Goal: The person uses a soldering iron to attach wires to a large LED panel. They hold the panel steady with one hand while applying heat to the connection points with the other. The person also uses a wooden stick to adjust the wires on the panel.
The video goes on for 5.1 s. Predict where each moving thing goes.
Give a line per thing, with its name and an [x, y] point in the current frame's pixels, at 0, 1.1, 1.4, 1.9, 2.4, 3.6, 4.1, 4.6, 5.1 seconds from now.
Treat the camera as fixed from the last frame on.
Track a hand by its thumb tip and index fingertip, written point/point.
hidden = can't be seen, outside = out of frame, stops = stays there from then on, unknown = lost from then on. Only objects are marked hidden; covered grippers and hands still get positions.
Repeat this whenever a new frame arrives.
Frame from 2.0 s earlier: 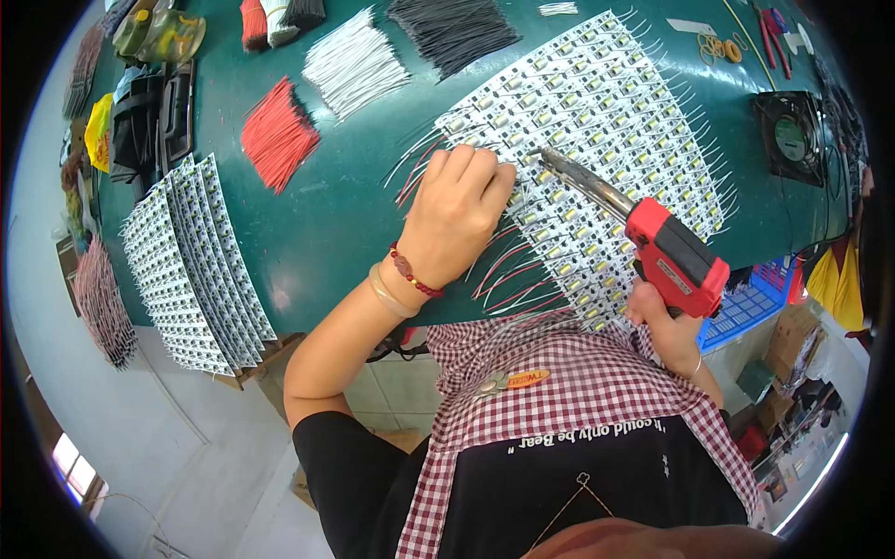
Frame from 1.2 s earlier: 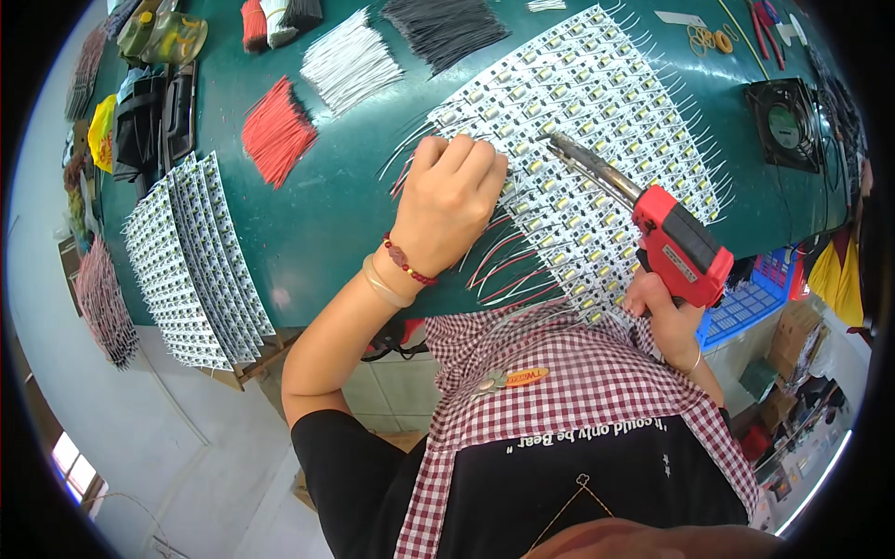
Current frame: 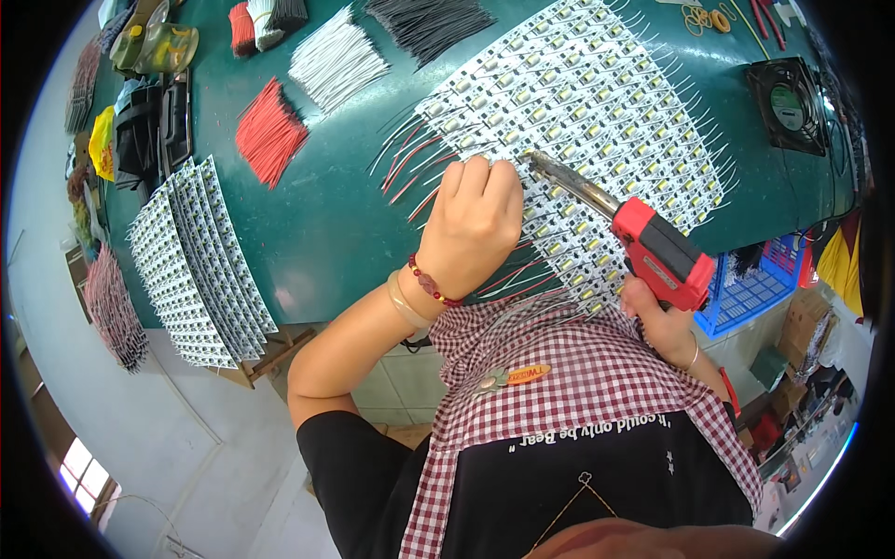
red and black soldering gun: [646, 242] [643, 241] [644, 243] [651, 242] [664, 242] [645, 239] [641, 241] [642, 244] [649, 244]
left hand: [499, 199]/[503, 177] [490, 188]/[509, 168] [497, 194]/[505, 171] [483, 186]/[501, 168] [494, 203]/[509, 196] [482, 181]/[504, 164] stops
right hand: [621, 291]/[621, 273] [631, 278]/[629, 287] [620, 293]/[621, 266] [636, 276]/[635, 286] [648, 276]/[642, 285] [633, 276]/[632, 287] [625, 280]/[628, 280] [625, 285]/[623, 285] [631, 283]/[629, 277]

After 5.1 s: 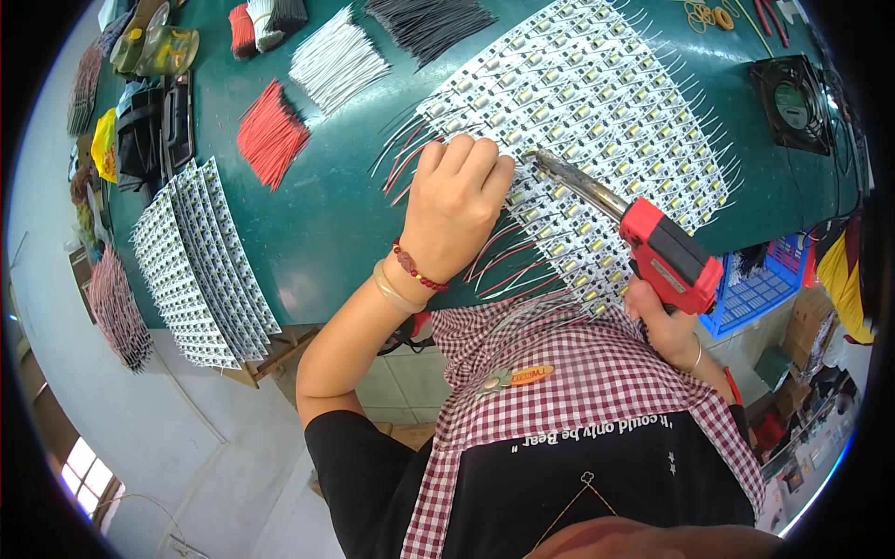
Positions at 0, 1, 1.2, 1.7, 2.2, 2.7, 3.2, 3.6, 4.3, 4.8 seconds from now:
red and black soldering gun: [653, 245] [656, 261] [652, 263] [661, 266] [665, 270] [652, 272] stops
left hand: [488, 178]/[507, 164] [507, 201]/[521, 183] [508, 206]/[514, 189] [507, 200]/[516, 185] [506, 210]/[529, 196] [507, 214]/[524, 195] [510, 224]/[528, 211] [513, 231]/[523, 215] [500, 217]/[517, 199] [498, 212]/[513, 197]
right hand: [635, 284]/[632, 277] [639, 296]/[637, 306] [639, 296]/[635, 302] [642, 303]/[640, 279] [643, 308]/[639, 276] [633, 304]/[629, 301] [640, 299]/[633, 311] [634, 306]/[630, 305] [636, 303]/[632, 302] [640, 299]/[634, 314]

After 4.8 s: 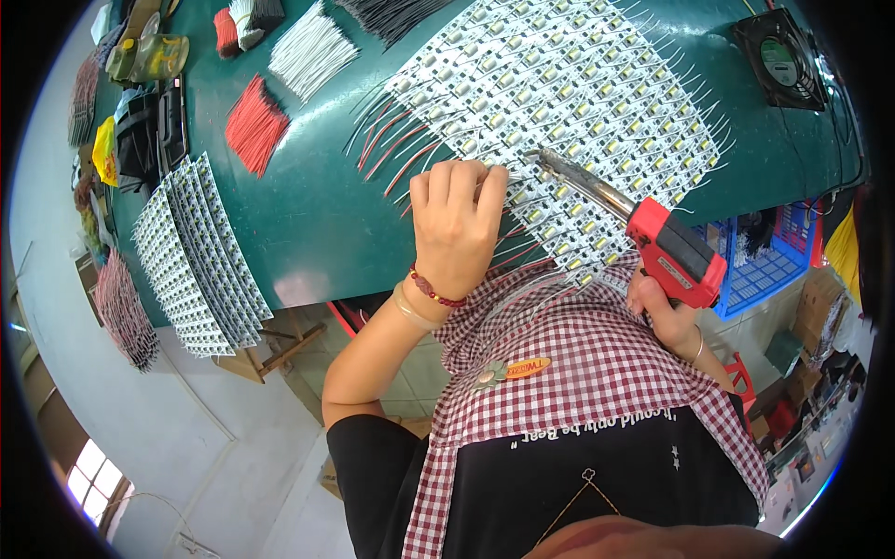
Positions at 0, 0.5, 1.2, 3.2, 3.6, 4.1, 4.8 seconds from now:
red and black soldering gun: [659, 243] [659, 241] [648, 245] [657, 263] stops
left hand: [487, 186]/[501, 169] [491, 198]/[506, 174] [496, 195]/[509, 168] [496, 203]/[516, 188] [498, 202]/[517, 184] [507, 210]/[518, 182] [506, 209]/[520, 183]
right hand: [643, 276]/[638, 293] [642, 276]/[637, 286] [624, 290]/[623, 272] [642, 295]/[636, 309] [631, 304]/[628, 294] [636, 299]/[632, 301] [635, 297]/[631, 302]

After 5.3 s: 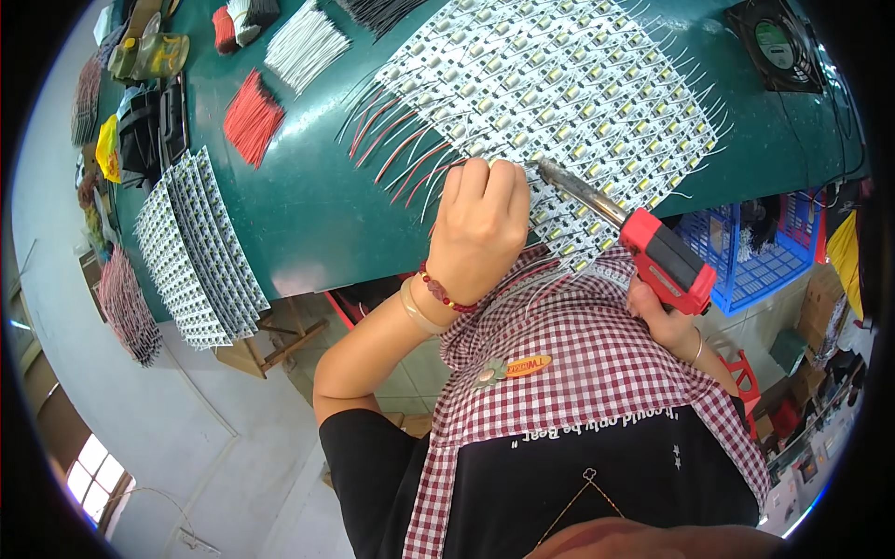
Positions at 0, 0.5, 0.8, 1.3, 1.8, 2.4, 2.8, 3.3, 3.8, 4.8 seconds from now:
red and black soldering gun: [652, 252] [660, 247] [660, 254] [650, 257] [654, 257] [657, 256] [665, 255] [655, 261] [652, 264] [656, 272]
left hand: [505, 198]/[516, 169] [502, 194]/[505, 179] [506, 203]/[518, 186] [503, 199]/[517, 180] [502, 201]/[516, 180] [503, 200]/[514, 179] [500, 197]/[505, 180] [508, 205]/[521, 188] [507, 202]/[519, 185] [518, 209]/[530, 193]
right hand: [630, 293]/[627, 286] [634, 288]/[632, 282] [636, 293]/[632, 283] [627, 297]/[624, 286] [637, 290]/[631, 294] [630, 293]/[627, 281] [642, 292]/[638, 251] [632, 298]/[626, 292] [627, 300]/[625, 295] [629, 308]/[630, 302]

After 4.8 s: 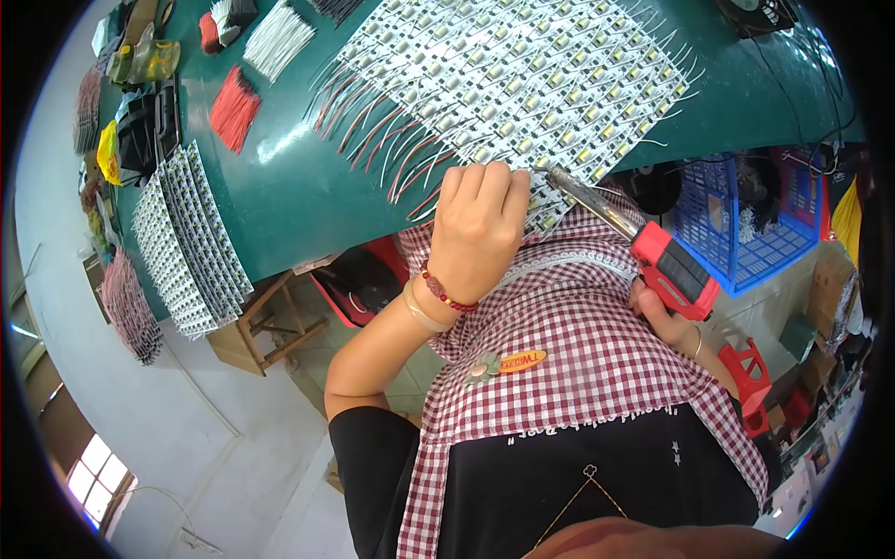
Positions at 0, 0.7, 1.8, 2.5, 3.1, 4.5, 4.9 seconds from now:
red and black soldering gun: [660, 260] [678, 250] [720, 210] [757, 183] [762, 197] [661, 250] [653, 260]
left hand: [511, 192]/[523, 174] [508, 191]/[522, 175] [469, 218]/[483, 201] [312, 54]/[306, 53] [306, 48]/[302, 45] [506, 206]/[519, 185] [505, 198]/[523, 185]
right hand: [633, 298]/[633, 292] [643, 290]/[639, 287] [698, 244]/[689, 204] [740, 215]/[725, 175] [739, 226]/[727, 181] [638, 286]/[635, 286] [629, 296]/[631, 283]

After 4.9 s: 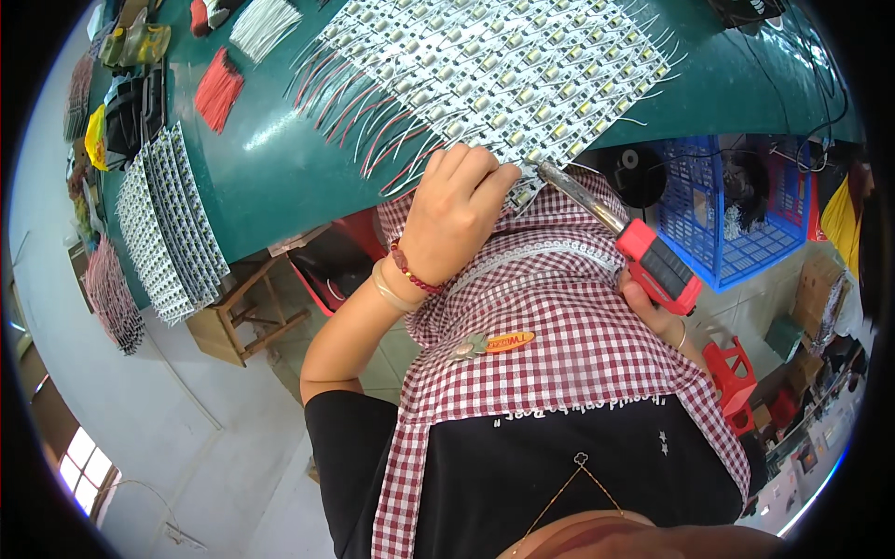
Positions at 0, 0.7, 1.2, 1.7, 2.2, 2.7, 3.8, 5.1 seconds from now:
red and black soldering gun: [645, 256] [652, 256] [660, 264] [644, 268] [645, 267] [696, 239] [773, 128] outside
small bunch of red wires: hidden hidden hidden hidden hidden hidden [240, 98] [429, 66]
left hand: [495, 185]/[515, 172] [494, 181]/[513, 169] [502, 198]/[520, 179] [502, 194]/[521, 179] [502, 191]/[520, 177] [507, 197]/[523, 177] [240, 100]/[231, 101] [428, 83]/[443, 89]
right hand: [620, 292]/[622, 279] [622, 293]/[623, 285] [625, 298]/[626, 292] [619, 300]/[622, 292] [618, 298]/[621, 290] [676, 270]/[664, 229] [763, 157]/[732, 107] [423, 72]/[442, 34]

